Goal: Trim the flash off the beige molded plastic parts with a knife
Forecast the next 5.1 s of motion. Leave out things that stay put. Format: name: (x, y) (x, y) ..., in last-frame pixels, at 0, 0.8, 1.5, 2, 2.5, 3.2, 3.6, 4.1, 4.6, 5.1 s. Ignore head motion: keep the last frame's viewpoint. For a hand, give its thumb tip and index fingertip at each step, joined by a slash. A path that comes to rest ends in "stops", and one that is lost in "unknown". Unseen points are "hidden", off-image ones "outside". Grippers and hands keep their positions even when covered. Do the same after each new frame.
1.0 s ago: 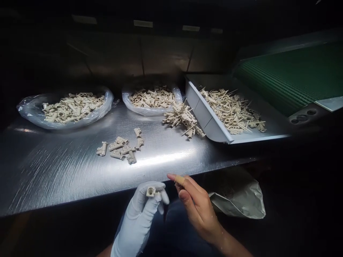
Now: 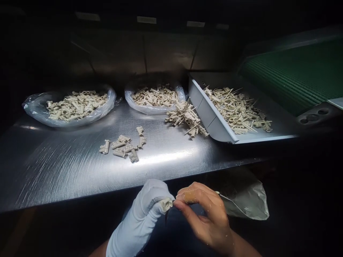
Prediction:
slim trimming knife: (197, 197) (210, 184) (223, 189) (215, 186) (179, 175) (217, 134) (184, 182) (189, 190) (199, 187) (194, 193)
beige molded plastic part: (165, 205) (161, 194) (160, 197) (163, 200) (161, 192) hidden hidden hidden hidden hidden
beige plastic runner stick: hidden hidden hidden hidden hidden (191, 118) (175, 140) (166, 186) (181, 193) (180, 191)
beige molded plastic part: hidden hidden hidden hidden hidden hidden (154, 140) (165, 164) (172, 170) (172, 191)
beige molded plastic part: hidden hidden hidden hidden hidden hidden (172, 161) (176, 201) (171, 201) (171, 203)
left hand: (165, 199)/(170, 214) (169, 195)/(164, 199) (169, 195)/(164, 205) (168, 187)/(163, 206) (162, 179)/(163, 194) (160, 176)/(158, 189) (161, 173)/(165, 175) (173, 185)/(176, 194) (170, 181)/(174, 187) (182, 186)/(183, 198)
right hand: (178, 199)/(179, 207) (194, 185)/(183, 184) (189, 196)/(177, 195) (184, 191)/(176, 179) (157, 187)/(162, 183) (190, 116)/(190, 116) (176, 165)/(171, 160) (181, 185)/(180, 198) (187, 178)/(187, 191) (187, 184)/(185, 196)

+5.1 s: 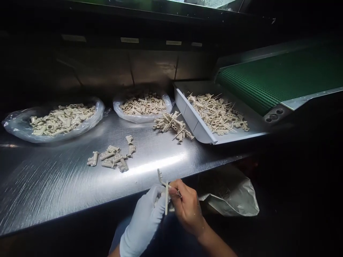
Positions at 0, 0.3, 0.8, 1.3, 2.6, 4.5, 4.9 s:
slim trimming knife: (178, 195) (191, 199) hidden hidden hidden (167, 200) hidden
beige plastic runner stick: (167, 194) (203, 191) hidden hidden hidden hidden hidden
beige molded plastic part: (160, 196) (170, 206) (167, 192) (161, 195) (162, 197) (157, 211) (155, 217)
left hand: (168, 190)/(171, 201) (169, 190)/(170, 206) (161, 185)/(167, 194) (163, 189)/(163, 207) (165, 196)/(163, 212) (157, 196)/(158, 224) (168, 215)/(156, 231)
right hand: (172, 187)/(171, 199) (198, 181)/(190, 192) (217, 183)/(214, 172) (163, 208)/(159, 182) (168, 200)/(164, 181) (166, 207)/(159, 182) (163, 209)/(156, 184)

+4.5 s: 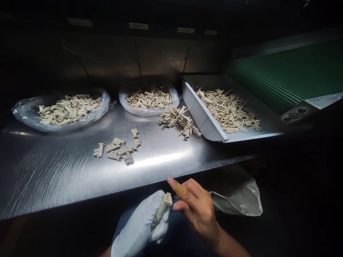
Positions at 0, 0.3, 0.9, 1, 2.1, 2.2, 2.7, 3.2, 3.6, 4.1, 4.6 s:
beige molded plastic part: (164, 206) (162, 212) (162, 209) (163, 208) (154, 200) (155, 200) (158, 201) stops
left hand: (164, 192)/(165, 219) (175, 211)/(162, 226) (175, 202)/(169, 222) (171, 196)/(165, 221) (156, 196)/(156, 210) (157, 196)/(158, 210) (162, 199)/(162, 212) (157, 198)/(161, 209) (161, 202)/(162, 214) (158, 200)/(164, 210) (158, 197)/(160, 210)
right hand: (175, 204)/(168, 178) (172, 205)/(165, 179) (172, 202)/(164, 183) (173, 201)/(165, 180) (173, 198)/(175, 200) (172, 198)/(176, 200) (171, 197)/(176, 200) (172, 201)/(176, 201) (172, 201)/(175, 200) (173, 199)/(177, 199) (173, 201)/(175, 201)

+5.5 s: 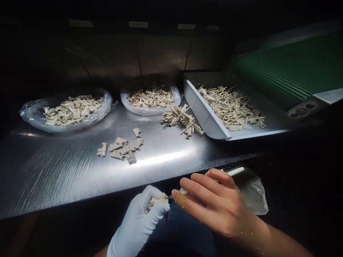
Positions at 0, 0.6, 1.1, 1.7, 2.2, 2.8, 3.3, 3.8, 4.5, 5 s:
slim trimming knife: (206, 183) (176, 196) hidden hidden hidden hidden (178, 185) (218, 183) (212, 190) (194, 189)
beige molded plastic part: (158, 202) (162, 200) (156, 190) (157, 194) (158, 197) (160, 196) (153, 189) (159, 196) (156, 199) (160, 199)
left hand: (169, 197)/(160, 210) (163, 194)/(165, 212) (167, 187)/(161, 193) (164, 193)/(164, 201) (165, 194)/(166, 205) (168, 194)/(166, 204) (156, 189)/(162, 189) (164, 194)/(164, 203) (153, 195)/(162, 194) (160, 196)/(168, 190)
right hand: (185, 191)/(176, 196) (168, 205)/(167, 193) (174, 190)/(164, 176) (170, 195)/(163, 177) (171, 198)/(164, 177) (171, 202)/(162, 185) (180, 190)/(168, 175) (176, 186)/(181, 192) (173, 188)/(182, 199) (178, 190)/(179, 194)

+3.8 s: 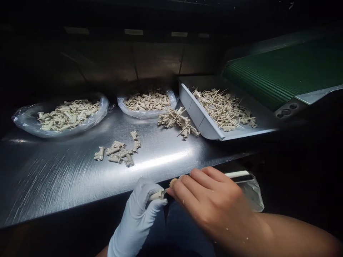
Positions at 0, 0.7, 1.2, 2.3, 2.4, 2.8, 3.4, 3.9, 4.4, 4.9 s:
slim trimming knife: (212, 181) (206, 187) (190, 188) (199, 209) (194, 203) (191, 200) (185, 198) hidden hidden hidden
beige molded plastic part: (156, 196) (154, 199) (159, 199) (162, 191) (162, 192) (157, 186) (143, 152) stops
left hand: (161, 195)/(162, 204) (152, 196)/(160, 194) (158, 196)/(165, 191) (159, 192)/(167, 188) (159, 192)/(168, 187) (154, 184)/(160, 179) (167, 188)/(165, 175) (165, 184)/(168, 196) (167, 181)/(166, 200) (162, 185)/(166, 199)
right hand: (173, 185)/(177, 192) (170, 187)/(179, 198) (175, 190)/(176, 194) (181, 195)/(175, 201) (180, 201)/(172, 208) (174, 193)/(177, 195) (161, 197)/(163, 195) (166, 204)/(157, 178) (164, 201)/(158, 178) (174, 196)/(168, 168)

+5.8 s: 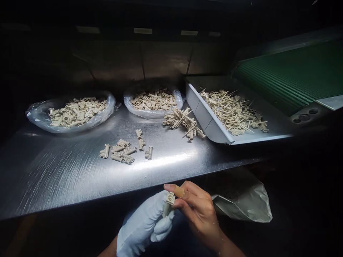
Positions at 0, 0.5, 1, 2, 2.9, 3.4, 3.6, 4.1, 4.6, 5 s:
slim trimming knife: hidden hidden hidden hidden (194, 203) (206, 190) (216, 187) (216, 192) (192, 194) (193, 196)
beige molded plastic part: (168, 204) (166, 195) (166, 198) (169, 203) (166, 206) (157, 192) (160, 195) (159, 200) (157, 205) (158, 207)
left hand: (175, 191)/(168, 215) (171, 194)/(167, 207) (168, 197)/(167, 207) (169, 195)/(167, 218) (172, 206)/(165, 221) (163, 189)/(168, 195) (163, 194)/(168, 195) (160, 196)/(161, 188) (163, 202)/(163, 209) (165, 204)/(164, 215)
right hand: (175, 201)/(165, 186) (176, 195)/(168, 177) (175, 197)/(170, 178) (176, 200)/(168, 180) (172, 201)/(167, 198) (180, 191)/(171, 174) (181, 188)/(177, 184) (184, 191)/(183, 206) (178, 192)/(181, 198) (181, 194)/(183, 200)

